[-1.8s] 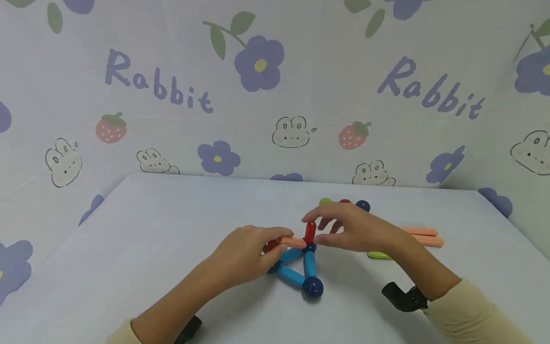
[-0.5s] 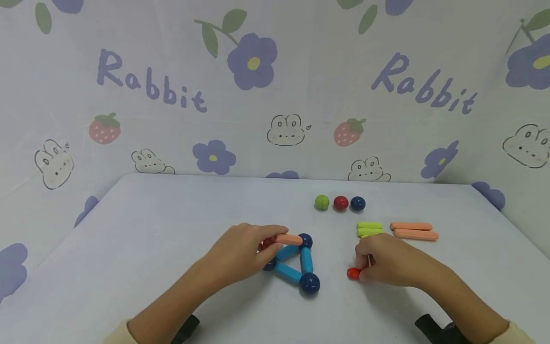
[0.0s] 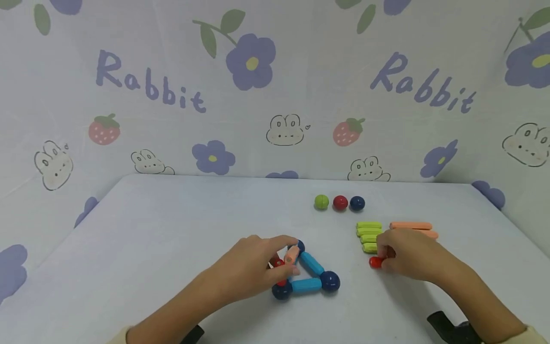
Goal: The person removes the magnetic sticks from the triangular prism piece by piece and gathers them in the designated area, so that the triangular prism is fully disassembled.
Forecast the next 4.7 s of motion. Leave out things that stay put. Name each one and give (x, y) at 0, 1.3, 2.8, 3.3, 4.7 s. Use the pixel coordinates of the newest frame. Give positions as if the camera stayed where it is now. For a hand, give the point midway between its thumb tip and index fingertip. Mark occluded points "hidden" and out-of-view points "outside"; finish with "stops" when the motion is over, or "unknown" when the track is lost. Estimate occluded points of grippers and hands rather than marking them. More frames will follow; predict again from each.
short red magnetic stick: (279, 270) (295, 290) (326, 329) (363, 314) hidden
long orange magnetic stick: (291, 256) (295, 262) (299, 265) stops
dark blue magnetic ball: (282, 290) (297, 305) stops
light blue magnetic stick: (306, 285) (312, 294) (316, 291) stops
left hand: (300, 250) (304, 267) stops
right hand: (376, 258) (298, 284) (326, 318) (357, 299) (320, 258)

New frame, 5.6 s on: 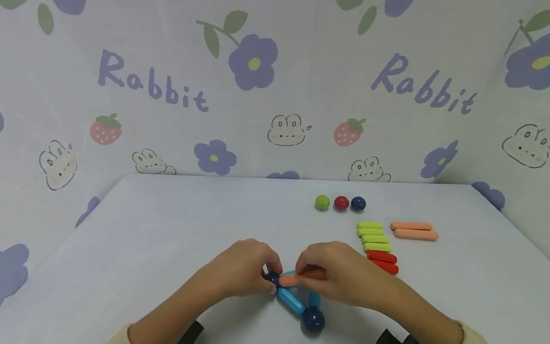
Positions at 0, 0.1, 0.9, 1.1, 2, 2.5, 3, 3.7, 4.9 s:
long orange magnetic stick: (301, 278) (301, 278) (368, 230) (406, 230) (415, 237) stops
dark blue magnetic ball: (313, 320) (313, 320) (313, 319) (313, 319) (313, 319) (313, 319) (313, 319) (322, 310) (371, 214)
dark blue magnetic ball: hidden hidden (317, 268) (317, 268) (317, 268) (317, 268) (317, 268) (305, 260) (307, 263)
dark blue magnetic ball: (272, 280) (272, 280) (273, 280) (274, 281) (273, 280) (274, 280) (274, 280) (273, 289) (275, 291)
light blue magnetic stick: (315, 298) (315, 299) (315, 291) (315, 291) (315, 291) (315, 291) (315, 291) (310, 279) (313, 285)
right hand: (299, 272) (296, 276) (362, 228) (392, 228) (398, 222) (389, 230) (381, 257) (317, 308) (361, 214)

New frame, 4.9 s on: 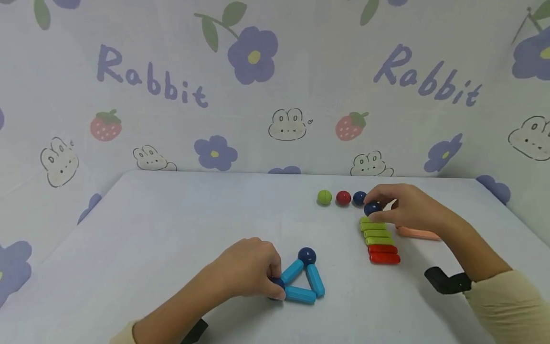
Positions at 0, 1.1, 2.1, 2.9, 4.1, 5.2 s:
dark blue magnetic ball: (373, 209) (377, 199) stops
dark blue magnetic ball: (307, 256) (307, 256) (307, 256) (307, 256) (322, 281) (401, 198)
light blue magnetic stick: (315, 280) (315, 280) (345, 284) (387, 268) stops
light blue magnetic stick: (292, 271) (292, 271) (292, 271) (292, 271) (299, 285) (300, 284)
light blue magnetic stick: (300, 295) (300, 295) (300, 295) (300, 295) (294, 311) (297, 309)
right hand: (363, 209) (372, 190) (342, 280) (385, 264) (316, 279) (387, 198)

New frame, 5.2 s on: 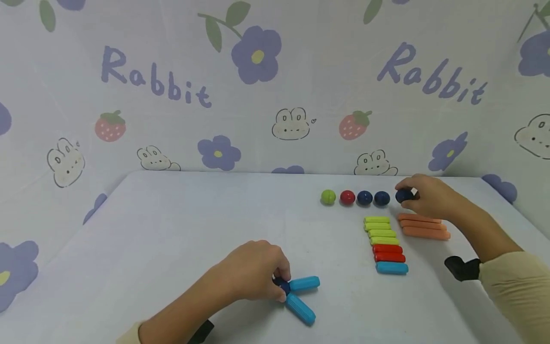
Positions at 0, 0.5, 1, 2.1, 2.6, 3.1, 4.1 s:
light blue magnetic stick: (304, 284) (304, 284) (304, 284) (362, 285) (389, 275) stops
light blue magnetic stick: (300, 309) (300, 309) (300, 309) (300, 309) (300, 309) (306, 297) (389, 321)
right hand: (391, 197) (388, 197) (382, 199) (361, 278) (387, 268) (347, 280) (389, 307)

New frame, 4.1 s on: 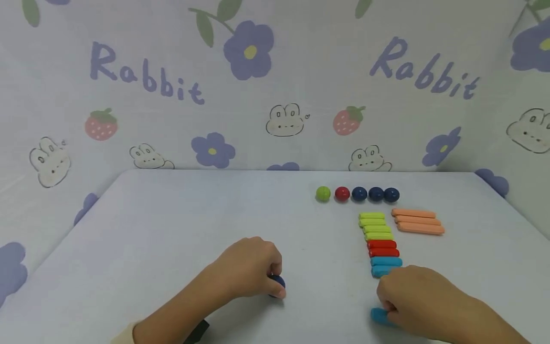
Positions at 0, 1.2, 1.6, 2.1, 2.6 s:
dark blue magnetic ball: (277, 285) (294, 292) (377, 319) (411, 231) hidden
light blue magnetic stick: (383, 317) (380, 280) (389, 280) stops
left hand: (283, 279) (303, 277) (312, 263) (310, 271) unknown
right hand: (383, 303) (373, 278) (355, 310) (390, 231) unknown

